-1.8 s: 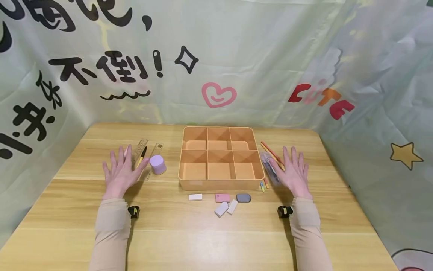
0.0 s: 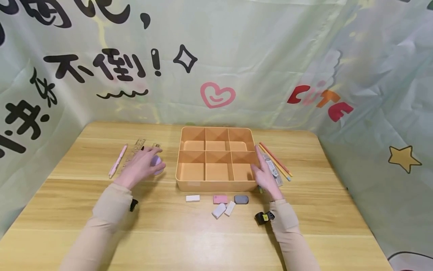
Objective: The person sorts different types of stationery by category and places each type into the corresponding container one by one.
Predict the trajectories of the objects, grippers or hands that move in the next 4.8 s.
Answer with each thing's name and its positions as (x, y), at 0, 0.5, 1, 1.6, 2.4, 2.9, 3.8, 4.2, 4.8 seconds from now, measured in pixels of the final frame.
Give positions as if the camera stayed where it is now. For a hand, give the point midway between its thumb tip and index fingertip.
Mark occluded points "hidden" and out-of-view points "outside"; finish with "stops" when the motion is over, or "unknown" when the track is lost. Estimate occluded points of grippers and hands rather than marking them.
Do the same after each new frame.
purple cylindrical sharpener: (157, 163) (158, 163) (158, 161) (162, 150) (183, 138) (191, 137) (195, 140) stops
left hand: (166, 158) (164, 163) (163, 161) (167, 146) (187, 135) (197, 134) (198, 142) (198, 141) (192, 130)

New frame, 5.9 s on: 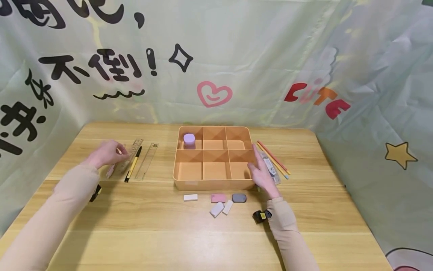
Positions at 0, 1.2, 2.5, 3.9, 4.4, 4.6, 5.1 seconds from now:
yellow and black pen: (133, 164) (134, 164) (143, 145) (159, 145) (167, 159) (169, 161) (178, 166)
left hand: (130, 158) (132, 172) (144, 153) (154, 152) (164, 162) (167, 164) (177, 168)

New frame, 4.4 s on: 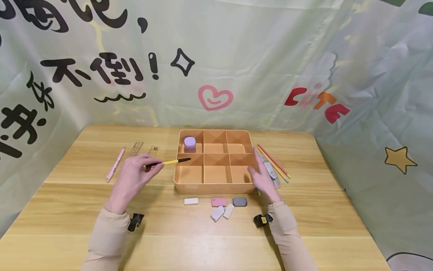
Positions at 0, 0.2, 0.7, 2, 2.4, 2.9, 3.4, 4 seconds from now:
yellow and black pen: (168, 163) (170, 165) (179, 169) (184, 176) (188, 176) stops
left hand: (165, 165) (168, 167) (179, 171) (183, 177) (178, 171) (127, 165) (113, 175) (113, 179)

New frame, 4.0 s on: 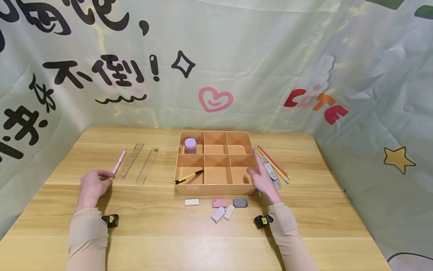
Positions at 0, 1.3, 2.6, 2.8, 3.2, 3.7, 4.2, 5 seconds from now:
pink pen: (118, 165) (116, 167) (120, 161) (128, 156) (155, 151) (174, 155) (174, 160) (177, 168)
left hand: (113, 180) (111, 181) (116, 177) (124, 172) (147, 167) (160, 164) (162, 165) (174, 170)

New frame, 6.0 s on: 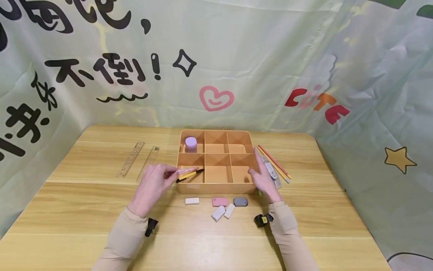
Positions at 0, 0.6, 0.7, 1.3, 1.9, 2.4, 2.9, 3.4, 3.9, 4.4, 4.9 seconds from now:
clear plastic ruler: (149, 162) (149, 162) (149, 162) (149, 162) (147, 161) (152, 160) (154, 163) (156, 167) (155, 175) (150, 184) (150, 189)
left hand: (181, 174) (179, 171) (179, 170) (163, 159) (145, 174) (144, 177) (143, 178) (144, 180) (143, 184) (140, 189) (139, 194)

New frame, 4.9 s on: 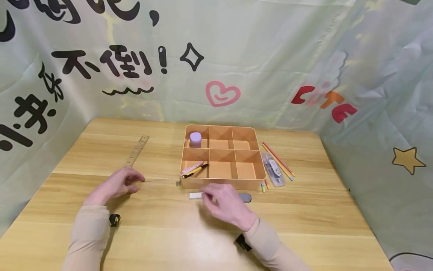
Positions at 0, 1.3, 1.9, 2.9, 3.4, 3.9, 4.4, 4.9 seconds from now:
clear plastic ruler: (160, 183) (165, 191) (168, 192) (168, 191) (167, 188) (175, 173) (193, 144) (203, 139)
left hand: (144, 187) (148, 189) (152, 187) (151, 188) (148, 178) (154, 158) (171, 139) (196, 135)
right hand: (206, 193) (195, 201) (196, 201) (197, 201) (190, 200) (201, 191) (232, 160) (251, 156)

